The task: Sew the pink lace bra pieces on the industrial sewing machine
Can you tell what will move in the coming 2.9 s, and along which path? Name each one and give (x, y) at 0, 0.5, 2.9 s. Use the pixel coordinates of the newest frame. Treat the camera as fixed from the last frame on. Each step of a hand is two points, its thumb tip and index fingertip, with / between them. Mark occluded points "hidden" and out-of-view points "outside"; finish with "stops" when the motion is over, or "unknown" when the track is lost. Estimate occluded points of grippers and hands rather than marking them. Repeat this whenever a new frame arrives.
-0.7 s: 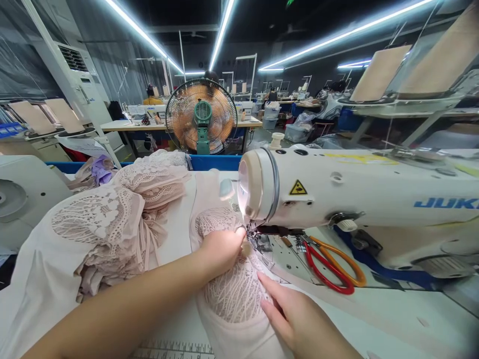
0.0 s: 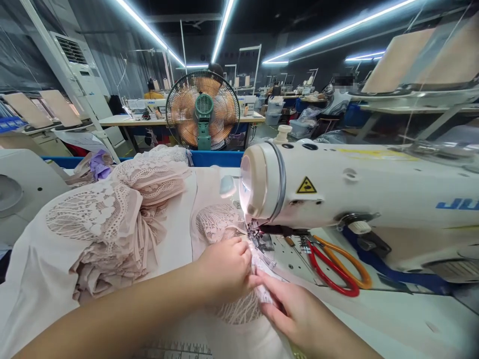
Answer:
pink lace bra piece: (235, 269) (234, 268) (234, 242)
left hand: (259, 277)/(249, 259) (258, 286)/(247, 256) (229, 235)/(226, 220)
right hand: (265, 302)/(250, 285) (263, 295)/(252, 284) (290, 293)/(257, 253)

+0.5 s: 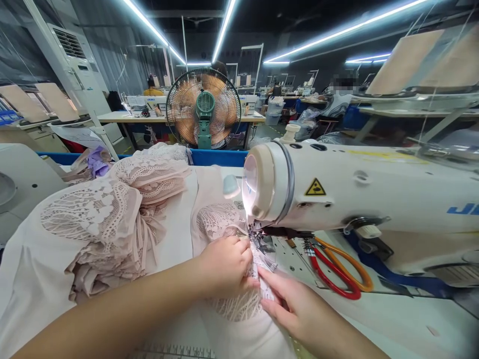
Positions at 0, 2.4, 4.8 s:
pink lace bra piece: (235, 269) (234, 243) (236, 240)
left hand: (259, 288)/(248, 257) (230, 235)/(227, 220) (251, 327)/(255, 312)
right hand: (265, 298)/(253, 286) (291, 295)/(258, 254) unknown

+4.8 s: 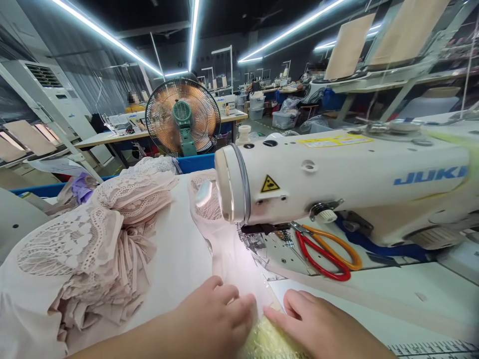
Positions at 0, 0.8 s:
pink lace bra piece: (225, 244) (222, 229)
left hand: (246, 332)/(250, 315) (228, 283)/(244, 274)

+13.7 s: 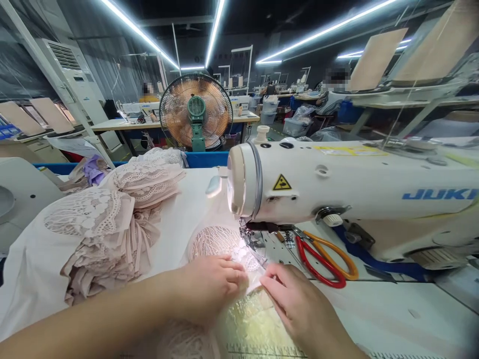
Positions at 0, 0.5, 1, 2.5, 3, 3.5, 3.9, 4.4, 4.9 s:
pink lace bra piece: (213, 279) (212, 280) (207, 270) (219, 259) (218, 263) (221, 266) stops
left hand: (231, 304)/(233, 303) (244, 282)/(242, 283) (234, 259)/(245, 260) (232, 238)/(219, 245) (234, 257)/(225, 265) (229, 256)/(226, 260) (231, 258)/(225, 264) (241, 266)/(230, 262) (235, 272)/(229, 265)
right hand: (276, 287)/(263, 289) (268, 313)/(252, 296) (264, 300)/(251, 292) (238, 304)/(231, 316) (243, 299)/(253, 324) (242, 305)/(254, 332) (250, 297)/(246, 268) (249, 304)/(247, 264) (244, 312)/(242, 269)

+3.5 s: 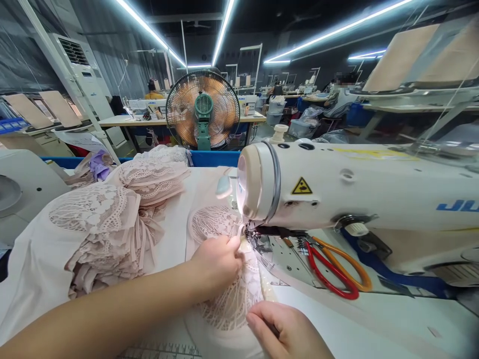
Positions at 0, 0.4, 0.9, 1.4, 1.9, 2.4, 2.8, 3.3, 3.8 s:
pink lace bra piece: (226, 269) (228, 268) (229, 267) (228, 270) (228, 265) (227, 265) (228, 262) (232, 260) (229, 253)
left hand: (235, 259)/(231, 263) (237, 261)/(230, 266) (247, 270)/(235, 265) (241, 276)/(235, 268) (243, 263)/(234, 268) (248, 260)/(242, 256) (248, 256)/(243, 249) (233, 315)/(234, 254) (222, 286)/(224, 235)
right hand: (249, 312)/(261, 341) (257, 303)/(252, 272) (255, 310)/(253, 268) (251, 319)/(247, 273) (255, 299)/(249, 261) (259, 297)/(251, 260) (258, 291)/(250, 254) (280, 314)/(257, 296) (274, 297)/(252, 270)

